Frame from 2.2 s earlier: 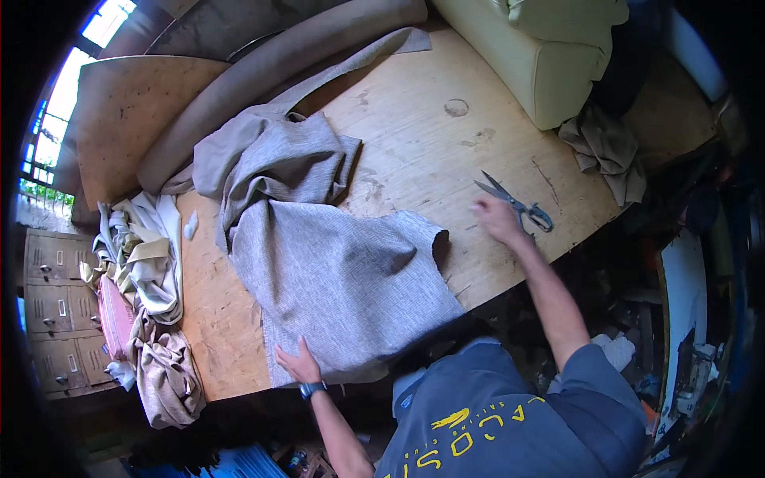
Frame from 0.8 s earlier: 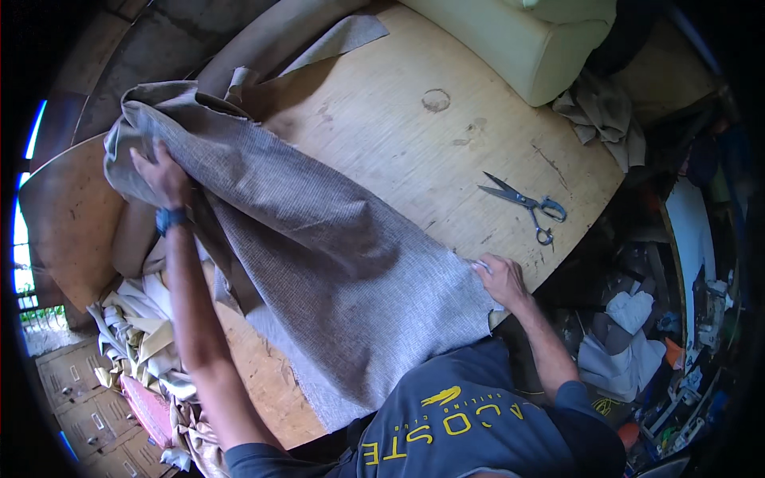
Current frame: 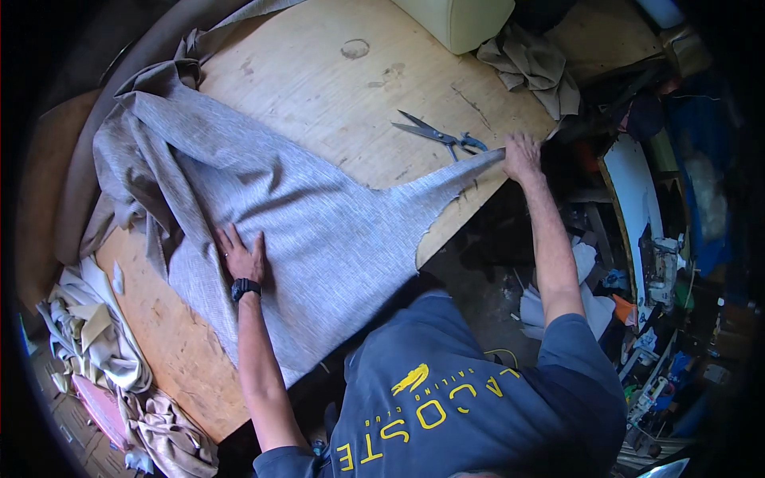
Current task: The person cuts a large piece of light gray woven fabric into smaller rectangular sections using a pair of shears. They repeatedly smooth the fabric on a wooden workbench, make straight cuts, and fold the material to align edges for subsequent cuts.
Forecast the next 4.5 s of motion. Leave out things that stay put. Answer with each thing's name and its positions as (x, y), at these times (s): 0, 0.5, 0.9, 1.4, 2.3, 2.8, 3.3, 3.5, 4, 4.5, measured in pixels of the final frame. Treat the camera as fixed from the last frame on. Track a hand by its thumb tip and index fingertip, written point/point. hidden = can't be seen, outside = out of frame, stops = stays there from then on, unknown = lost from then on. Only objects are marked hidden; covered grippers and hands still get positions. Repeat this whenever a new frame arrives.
large light gray woven fabric: (287, 221) (284, 235) (274, 240) (291, 254) (281, 238) (285, 242) (277, 230) (277, 229) (271, 235) (266, 236)
metal tailor's shears: (445, 139) (435, 134) (410, 131) (424, 127) (458, 296) (441, 273) (444, 262) (432, 251) (428, 246) (413, 231)
left hand: (261, 237)/(233, 225) (371, 316)/(362, 309) (378, 310)/(362, 303) (385, 308)/(383, 312) stops
right hand: (510, 149)/(508, 136) (445, 144)/(447, 136) (429, 129)/(420, 122) (450, 132)/(442, 125) (461, 321)/(470, 309) (442, 299)/(454, 289) (445, 284)/(457, 278) (437, 276)/(451, 269) (431, 271)/(438, 261) (415, 254)/(428, 251)

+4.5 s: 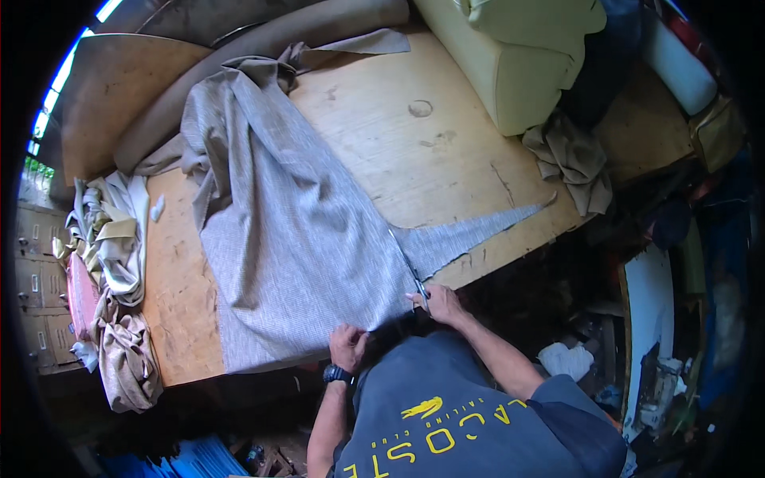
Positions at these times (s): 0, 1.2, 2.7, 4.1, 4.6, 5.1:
large light gray woven fabric: (293, 233) (301, 236) (295, 242) (257, 244) (269, 255) (262, 263)
metal tailor's shears: (415, 277) (487, 202) (483, 208) stops
left hand: (366, 336)/(362, 336) (341, 299)/(338, 300) (281, 391)/(276, 387) (232, 390)/(223, 389) (231, 323)/(224, 320) (149, 270)/(147, 268)
right hand: (409, 298)/(424, 302) (476, 229)/(495, 221) (445, 346)/(451, 346) (362, 344)/(362, 334) (412, 324)/(412, 313) (393, 247)/(392, 215)

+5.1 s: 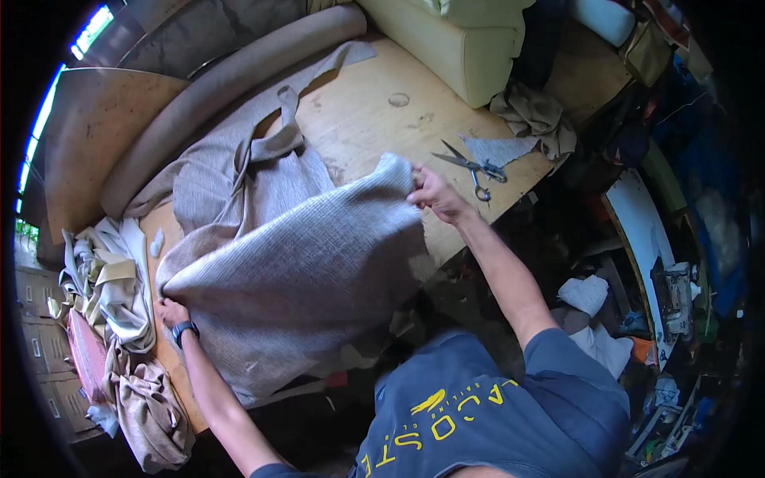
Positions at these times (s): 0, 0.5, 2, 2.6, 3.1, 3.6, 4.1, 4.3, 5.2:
large light gray woven fabric: (293, 257) (297, 234) (326, 245) (318, 247) (323, 267) (326, 265) (322, 267) (323, 268) (325, 260)
metal tailor's shears: (473, 166) (473, 166) (473, 166) (441, 157) (448, 157) (496, 207) (486, 286) (475, 282) (454, 258)
left hand: (166, 302)/(163, 301) (271, 229)/(266, 222) (298, 278)/(274, 274) (297, 219)/(270, 219) (265, 202)/(247, 214) (264, 201)/(244, 213) (260, 200)/(241, 214) (261, 202)/(241, 214) (267, 204)/(248, 216)
right hand: (418, 206)/(408, 182) (418, 219)/(413, 209) (493, 181)/(493, 168) (454, 171)/(451, 158) (474, 165)/(468, 157) (497, 230)/(512, 221) (491, 311)/(509, 303) (478, 308)/(496, 302) (453, 279)/(473, 277)

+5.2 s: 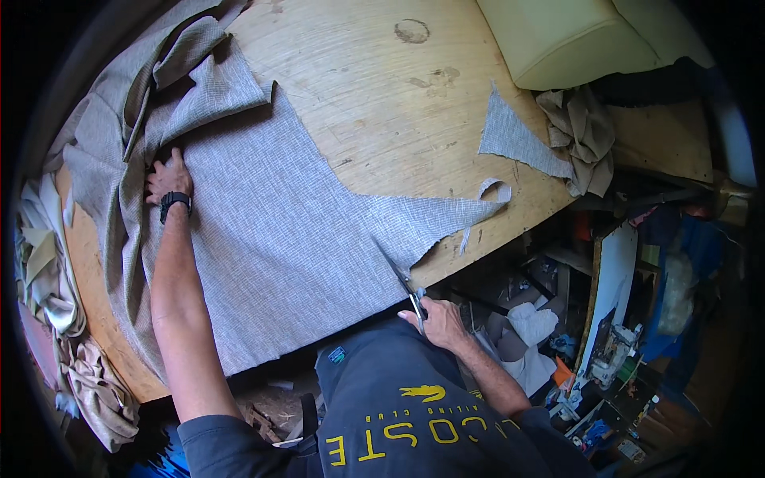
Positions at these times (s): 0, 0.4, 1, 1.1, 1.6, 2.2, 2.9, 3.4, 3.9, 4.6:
large light gray woven fabric: (251, 215) (258, 219) (251, 215) (250, 218) (204, 180) (228, 244) (191, 225) (142, 253) (167, 280) (177, 250)
metal tailor's shears: (410, 293) (398, 274) (376, 241) (374, 231) (440, 162) (446, 159) (325, 170) (410, 138) (441, 166) (425, 393)
gray fabric scrap with curled tail: hidden hidden hidden (420, 216) (477, 180) (485, 187) (478, 208) stops
left hand: (178, 149)/(156, 162) (181, 150)/(160, 165) (181, 150)/(161, 165) (181, 150)/(161, 165) (172, 162)/(168, 164) (301, 377)/(298, 371) (196, 401)/(191, 402) (260, 267)/(250, 253) (362, 361)/(361, 348) (330, 301)/(326, 300)
right hand: (402, 318)/(425, 315) (392, 304)/(415, 301) (371, 273)/(398, 276) (372, 267)/(395, 271) (426, 184)/(435, 207) (426, 180)/(436, 202) (340, 199)/(347, 186) (406, 176)/(433, 160) (420, 200)/(447, 193) (412, 406)/(426, 398)

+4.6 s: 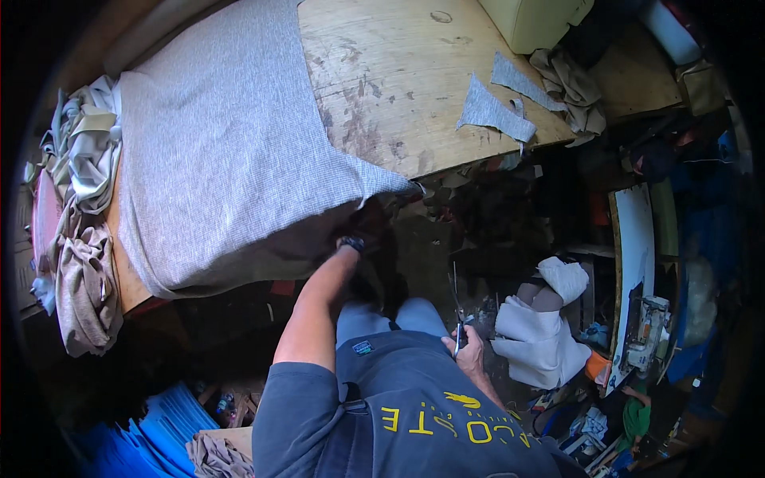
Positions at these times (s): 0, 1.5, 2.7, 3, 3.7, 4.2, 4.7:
large light gray woven fabric: (227, 161) (225, 182) (250, 129) (255, 98) (221, 159) (218, 151) (220, 149)
metal tailor's shears: (459, 317) (363, 277) (357, 269) (350, 233) (342, 208) (336, 190) (434, 166)
small gray fabric scrap: hidden hidden hidden hidden hidden (363, 177) (447, 151)
left hand: (359, 245)/(356, 246) (350, 295)/(354, 286) (344, 296)/(345, 285) (345, 288)/(345, 278) (344, 294)/(352, 282) (343, 290)/(351, 277) (325, 279)/(326, 268)
right hand: (443, 340)/(459, 332) (354, 301)/(376, 296) (340, 274)/(355, 273) (328, 249)/(348, 255) (332, 229)/(353, 244) (326, 210)/(346, 228) (424, 173)/(424, 186)

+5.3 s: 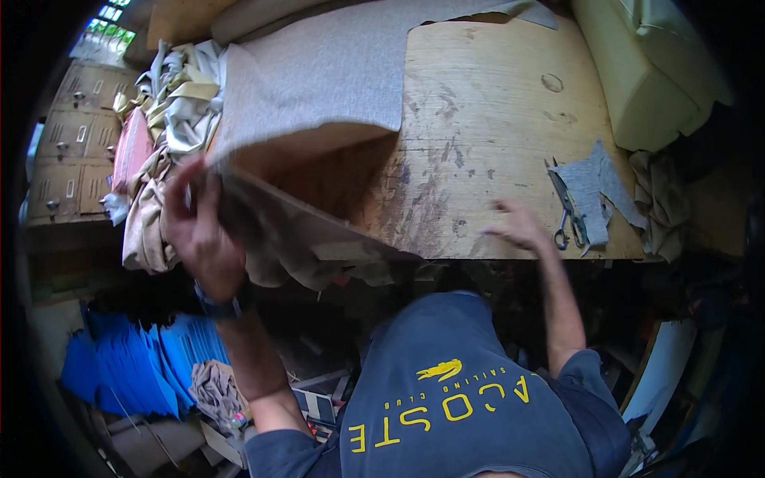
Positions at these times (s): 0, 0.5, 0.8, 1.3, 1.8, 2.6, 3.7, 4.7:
large light gray woven fabric: (311, 108) (341, 171) (329, 174) (308, 136) (337, 167) (337, 167) (334, 147) (321, 68)
left hand: (215, 182)/(206, 164) (311, 288)/(303, 287) (325, 276)/(334, 274) (249, 368)/(238, 335) (324, 317)/(321, 301) (396, 357)/(391, 341) (297, 304)/(290, 300) (105, 80)/(98, 76)
right hand: (485, 236)/(493, 205) (386, 300)/(385, 274) (368, 305)/(374, 278) (356, 150)/(367, 109) (361, 108)/(350, 80) (444, 283)/(439, 272) (410, 273)/(411, 267) outside

